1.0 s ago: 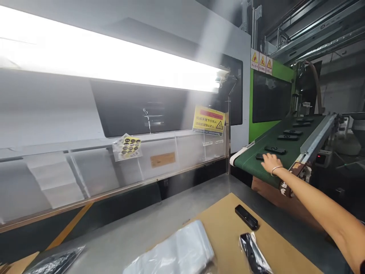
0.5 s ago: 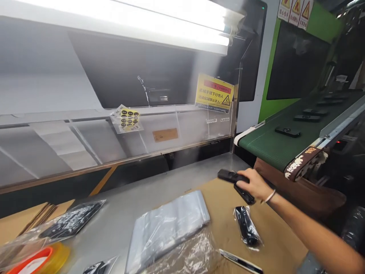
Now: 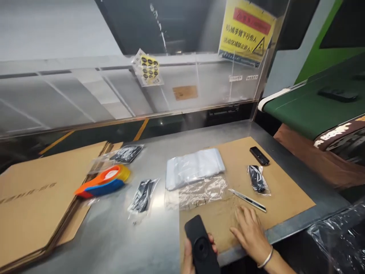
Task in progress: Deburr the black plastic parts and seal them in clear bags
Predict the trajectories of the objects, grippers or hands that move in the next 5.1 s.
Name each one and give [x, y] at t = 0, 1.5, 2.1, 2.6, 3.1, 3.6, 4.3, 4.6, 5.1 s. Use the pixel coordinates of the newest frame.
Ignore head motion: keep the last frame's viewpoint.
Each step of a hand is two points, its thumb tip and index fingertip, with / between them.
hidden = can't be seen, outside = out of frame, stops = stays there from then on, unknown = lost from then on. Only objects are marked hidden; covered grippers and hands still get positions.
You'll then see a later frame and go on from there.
right hand: [234, 226]/[232, 210] outside outside outside/[239, 273] outside outside outside outside/[216, 270] outside/[220, 263]

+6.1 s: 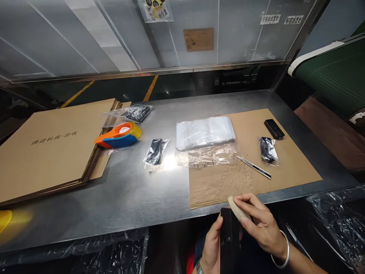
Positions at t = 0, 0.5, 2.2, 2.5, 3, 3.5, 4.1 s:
black plastic shell: [229, 241] [225, 234] hidden [213, 222] [216, 226] [213, 205] [208, 209]
beige wedge sponge: [239, 211] [243, 220] [242, 190] [241, 181] stops
utility knife: [255, 168] [255, 168] [255, 168] [255, 168] [255, 168] [255, 168] [247, 164]
left hand: [224, 213]/[239, 216] [230, 252]/[218, 209] unknown
right hand: [242, 219]/[233, 201] [247, 228]/[238, 210] [242, 193]/[235, 181] [241, 184]/[237, 174] [235, 201]/[229, 187] [219, 221]/[222, 192] [249, 166]/[248, 164]

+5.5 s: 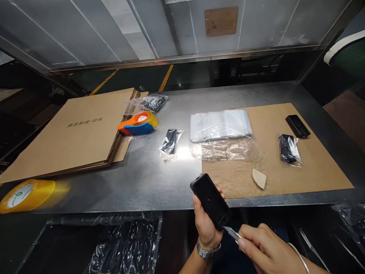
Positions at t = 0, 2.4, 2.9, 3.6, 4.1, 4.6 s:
black plastic shell: [211, 201] hidden hidden [227, 203] [222, 203] [220, 203]
utility knife: [235, 235] hidden hidden [265, 232] [255, 231] [255, 229]
right hand: [238, 238]/[250, 258] [310, 209]/[305, 197] unknown

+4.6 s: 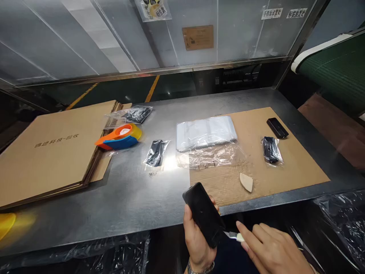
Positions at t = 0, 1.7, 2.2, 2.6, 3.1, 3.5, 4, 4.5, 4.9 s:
black plastic shell: [204, 214] [206, 215] [223, 221] [230, 230] [237, 252] [237, 251] [233, 243] [230, 240] [230, 235]
utility knife: [237, 237] [234, 234] [234, 233] [228, 241] [238, 213] [242, 207] [247, 208] [247, 209] [240, 206]
left hand: [188, 203]/[208, 198] [194, 208]/[208, 203] [216, 201]/[232, 214] [222, 205]/[235, 219] [231, 215]/[248, 233] [229, 217]/[249, 243] [222, 218]/[235, 224] [218, 218]/[231, 222] [220, 225]/[221, 221]
right hand: [248, 243]/[237, 224] [239, 232]/[244, 247] [232, 239]/[240, 244] [226, 253]/[239, 250] [233, 225]/[233, 219] [235, 209]/[234, 216] [236, 214]/[239, 220] [236, 218]/[235, 211] [232, 207]/[238, 219]

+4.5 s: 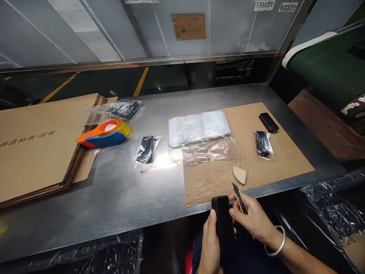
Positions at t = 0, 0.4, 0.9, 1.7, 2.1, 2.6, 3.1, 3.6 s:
black plastic shell: [224, 229] [225, 225] [220, 225] [211, 217] [209, 200] [213, 182] [213, 174] [213, 174]
utility knife: [240, 199] [234, 197] [232, 209] [245, 198] [253, 162] [255, 161] hidden hidden
left hand: [213, 210]/[225, 213] [214, 216]/[216, 213] [209, 210]/[219, 208] [202, 198]/[220, 203] [204, 187]/[213, 187] [210, 173]/[205, 164] [208, 148]/[209, 142] [213, 133]/[213, 133]
right hand: [230, 208]/[229, 202] [227, 199]/[232, 209] [226, 219]/[226, 214] [238, 205]/[233, 188] [255, 168]/[254, 160] [220, 149]/[215, 146] [210, 134]/[210, 130] [209, 132]/[210, 131]

